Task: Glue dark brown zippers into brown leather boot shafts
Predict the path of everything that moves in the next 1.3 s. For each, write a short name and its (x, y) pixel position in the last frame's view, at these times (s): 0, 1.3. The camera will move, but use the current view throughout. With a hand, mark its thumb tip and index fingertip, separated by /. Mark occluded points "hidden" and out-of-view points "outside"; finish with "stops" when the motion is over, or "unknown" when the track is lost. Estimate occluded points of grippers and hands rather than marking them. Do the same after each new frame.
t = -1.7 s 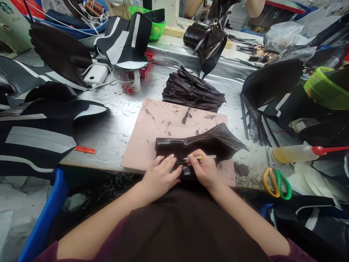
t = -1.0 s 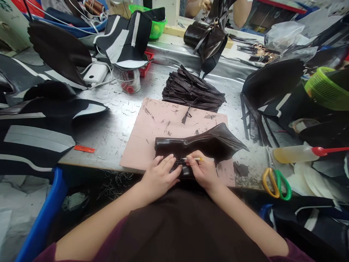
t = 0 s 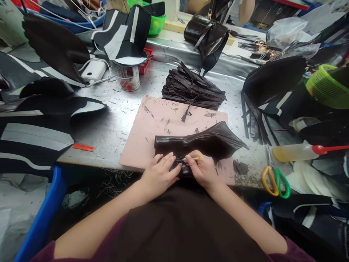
thin white marking pen: (194, 159) (264, 175)
left hand: (177, 175)/(180, 165) (174, 172)/(173, 161)
right hand: (189, 157)/(188, 163) (248, 161)/(231, 166)

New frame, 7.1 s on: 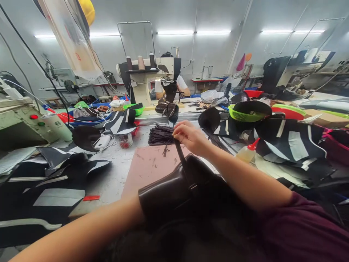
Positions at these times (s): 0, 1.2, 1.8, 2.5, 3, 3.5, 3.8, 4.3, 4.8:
brown leather boot shaft: (183, 195) (183, 113) (187, 116) stops
brown leather boot shaft with black and grey lining: (120, 122) (120, 122) (120, 122) (120, 122) (120, 122) (120, 122) (119, 122) (128, 148) (150, 208)
dark brown zipper: (165, 149) (165, 149) (170, 171) (176, 180) (178, 180) (177, 179) (176, 181) stops
right hand: (177, 135)/(175, 135) (177, 124)/(174, 118) (180, 167)/(175, 168) (176, 186)/(177, 186) (173, 194)/(171, 182) (176, 190)/(173, 181) (177, 190)/(173, 183) (151, 158)/(135, 163) (168, 186)/(162, 158)

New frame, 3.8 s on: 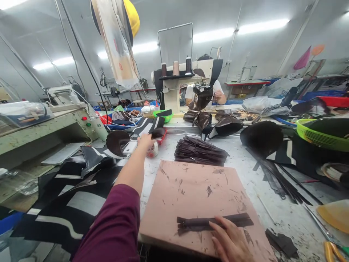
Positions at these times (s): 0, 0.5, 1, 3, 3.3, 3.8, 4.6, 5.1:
brown leather boot shaft with black and grey lining: (148, 127) (156, 162) outside outside (207, 259) (206, 243) (205, 240) (206, 240)
right hand: (215, 238)/(209, 224) (187, 191)/(164, 190) outside/(203, 197) unknown

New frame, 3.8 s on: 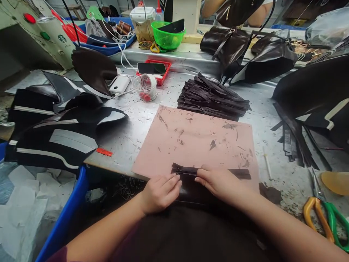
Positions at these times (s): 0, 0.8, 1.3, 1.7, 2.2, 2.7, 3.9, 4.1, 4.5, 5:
brown leather boot shaft with black and grey lining: (194, 191) (193, 188) (194, 188) (200, 189) (210, 190) (216, 194) (231, 189) (235, 190) (233, 194) (228, 191)
dark brown zipper: (207, 172) (208, 171) (208, 169) (206, 170) (209, 170) (207, 169) (206, 166) stops
scissors with yellow and green handles: (323, 211) (323, 211) (323, 211) (323, 211) (323, 211) (323, 211) (323, 211) (323, 211) (323, 211) (318, 196)
left hand: (177, 186)/(181, 185) (173, 183)/(179, 180) (182, 191)/(184, 175) (196, 203)/(190, 176) (197, 208)/(196, 180) (209, 206)/(213, 181) (233, 205)/(228, 182) (237, 200)/(229, 183) (232, 176)/(240, 173) (232, 178)/(242, 170)
right hand: (196, 178)/(200, 183) (196, 175)/(201, 181) (197, 173)/(201, 178) (202, 175)/(211, 175) (216, 172)/(221, 180) (217, 173)/(224, 173) (239, 170)/(241, 170) (242, 170)/(244, 172) (245, 174)/(240, 175) (332, 218)/(344, 199)

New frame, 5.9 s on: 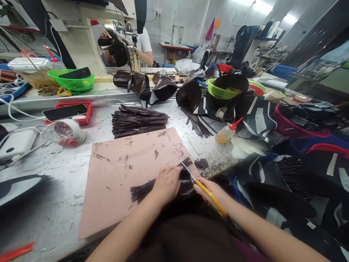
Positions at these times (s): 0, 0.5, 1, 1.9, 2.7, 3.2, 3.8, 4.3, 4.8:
brown leather boot shaft with black and grey lining: (180, 189) (187, 190) (188, 191) (188, 193) (177, 197) (184, 196) (190, 200) (195, 201) (188, 195)
dark brown zipper: (155, 183) (156, 183) (150, 189) (150, 190) (172, 178) (151, 193) (157, 193) (159, 194) (167, 192)
scissors with yellow and green handles: (204, 189) (225, 178) (228, 158) stops
left hand: (179, 180)/(182, 168) (183, 180)/(188, 169) (184, 178)/(182, 170) (184, 181)/(183, 171) (165, 192)/(159, 185) (186, 182)/(182, 170) (192, 171)/(193, 173) (192, 176)/(195, 174) (189, 185)/(190, 173)
right hand: (194, 186)/(192, 186) (216, 171)/(215, 170) (194, 166)/(190, 167) (186, 166)/(185, 167) (189, 166)/(187, 168) (187, 172)/(184, 168) (196, 168)/(195, 166) (196, 171)/(195, 173) (224, 162)/(225, 167)

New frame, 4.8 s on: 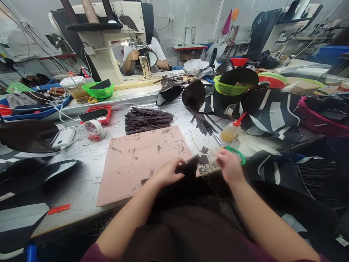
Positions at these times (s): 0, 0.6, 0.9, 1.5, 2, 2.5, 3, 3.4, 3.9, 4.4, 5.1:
brown leather boot shaft with black and grey lining: (180, 183) (171, 195) (160, 193) (148, 155) (157, 159) (157, 162) (160, 161) (161, 162) (159, 162) (162, 173) (160, 178)
dark brown zipper: (161, 178) (169, 177) (154, 162) hidden hidden (156, 182) (163, 176) (166, 174) hidden hidden hidden
left hand: (182, 175)/(185, 165) (153, 203)/(157, 193) (118, 196)/(120, 188) (125, 186)/(126, 184) (146, 188)/(144, 188) (132, 155)/(131, 151) (155, 187)/(156, 181) (157, 186)/(154, 180) (142, 171)/(135, 169) (142, 196)/(145, 191) (146, 208)/(143, 199)
right hand: (215, 156)/(216, 161) (188, 188)/(185, 187) (188, 171)/(192, 171) (173, 161)/(176, 165) (151, 190)/(150, 192) (146, 189)/(146, 191) (174, 173)/(168, 167) (178, 171)/(176, 163) (148, 177)/(151, 179) (146, 175)/(153, 176) (143, 182)/(146, 190)

